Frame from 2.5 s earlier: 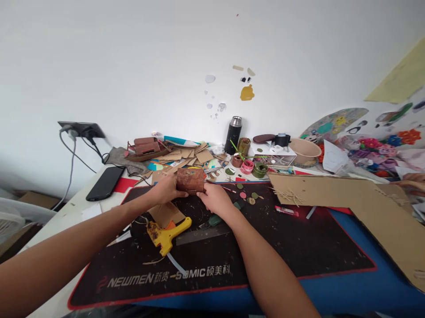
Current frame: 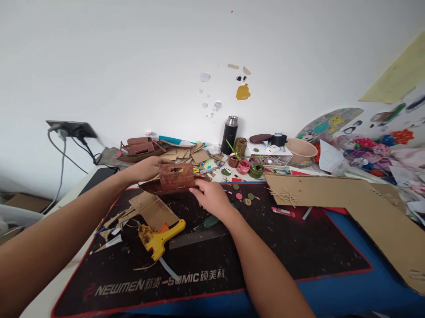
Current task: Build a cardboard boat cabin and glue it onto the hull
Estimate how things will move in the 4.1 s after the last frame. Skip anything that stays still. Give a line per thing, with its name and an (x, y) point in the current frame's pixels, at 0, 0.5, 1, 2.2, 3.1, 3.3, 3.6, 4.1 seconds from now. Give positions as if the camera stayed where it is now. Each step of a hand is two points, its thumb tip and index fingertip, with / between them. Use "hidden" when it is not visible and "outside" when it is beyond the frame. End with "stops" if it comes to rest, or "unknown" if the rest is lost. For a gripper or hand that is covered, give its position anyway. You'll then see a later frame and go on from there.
brown cardboard boat with cabin: (175, 179) (171, 179) (168, 168) (184, 180) (183, 189) (183, 190) (184, 194) (185, 197)
right hand: (192, 189)/(190, 191) (190, 187)/(187, 181) (193, 179)/(195, 172) (204, 183)/(198, 182) (197, 190)/(199, 192) (194, 192)/(198, 195) (191, 196)/(195, 199) (188, 200)/(196, 200)

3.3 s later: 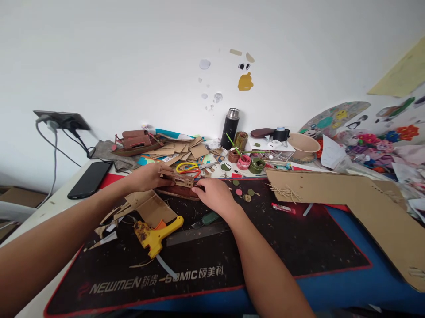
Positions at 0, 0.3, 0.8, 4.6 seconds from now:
left hand: (175, 180)/(178, 175) (177, 193)/(184, 183) (178, 194)/(179, 189) (171, 188)/(173, 188)
right hand: (193, 188)/(197, 191) (189, 192)/(194, 195) (186, 195)/(195, 196) (194, 193)/(197, 198)

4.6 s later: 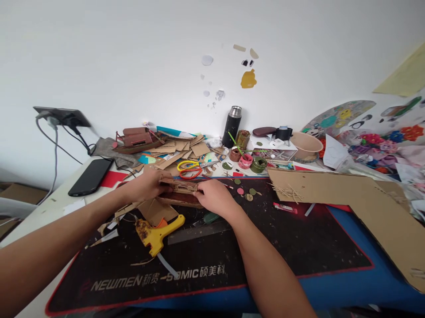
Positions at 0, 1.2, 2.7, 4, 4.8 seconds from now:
brown cardboard boat with cabin: (182, 191) (186, 180) stops
left hand: (171, 186)/(174, 187) (174, 175)/(179, 167) (178, 172)/(182, 168) (183, 183)/(186, 171) (182, 184)/(184, 173)
right hand: (195, 192)/(198, 197) (202, 174)/(200, 173) (216, 157)/(212, 164) (201, 172)/(198, 174) (160, 214)/(164, 209)

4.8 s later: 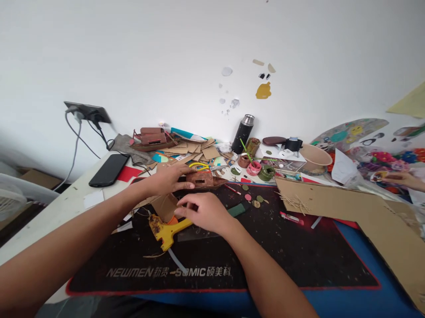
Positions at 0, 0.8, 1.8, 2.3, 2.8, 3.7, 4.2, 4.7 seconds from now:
brown cardboard boat with cabin: (199, 181) (195, 181) (199, 179) (191, 175) (184, 174) (182, 184) stops
yellow hot glue gun: (165, 233) (160, 234) (209, 209) (204, 207) (201, 196) (203, 186) (208, 187) (208, 189)
left hand: (194, 185)/(195, 175) (163, 165)/(169, 157) (187, 179)/(194, 171) (185, 171)/(189, 171) (174, 173)/(180, 171) (172, 183)/(171, 188) unknown
right hand: (173, 211)/(176, 207) (169, 240)/(166, 228) (203, 210)/(193, 219) (203, 206)/(189, 217) (199, 197)/(187, 209) (202, 186)/(191, 198) (206, 187)/(199, 199) (204, 188)/(195, 199)

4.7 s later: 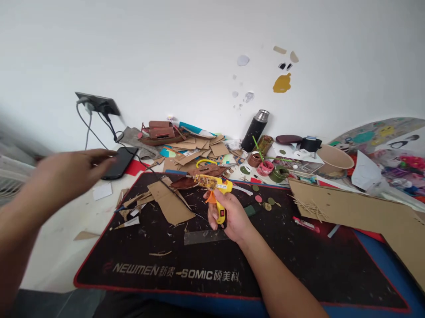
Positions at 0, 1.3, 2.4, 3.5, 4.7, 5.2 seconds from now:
brown cardboard boat with cabin: (189, 182) (189, 182) (203, 176) (198, 176) (192, 182) (198, 173)
left hand: (109, 163)/(105, 160) (113, 150)/(105, 143) (203, 182)/(208, 181) (193, 179)/(195, 175) (149, 158)/(148, 144) (194, 175)/(201, 163)

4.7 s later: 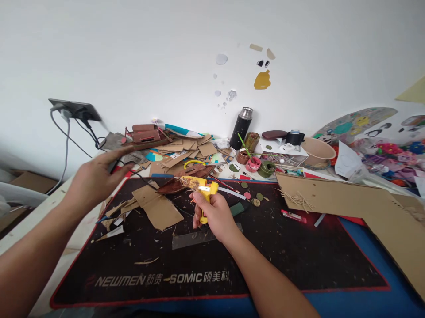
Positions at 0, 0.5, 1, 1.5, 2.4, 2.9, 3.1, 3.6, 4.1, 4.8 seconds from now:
brown cardboard boat with cabin: (177, 185) (185, 175) (167, 165) (156, 162) (162, 166) stops
yellow hot glue gun: (204, 189) (209, 187) (207, 183) (202, 177) (208, 177) (208, 178) (209, 177) (206, 178) (202, 180) (208, 178)
left hand: (132, 162)/(131, 148) (183, 177)/(189, 164) (156, 168)/(165, 156) (146, 167)/(155, 151) (148, 168)/(161, 153) stops
right hand: (194, 190)/(192, 200) (198, 187)/(195, 195) (198, 182)/(193, 189) (189, 177)/(195, 196) (197, 178)/(205, 202) (197, 178)/(205, 204) (197, 178)/(205, 202) (196, 180)/(200, 194) (196, 179)/(192, 192) (200, 176)/(201, 194)

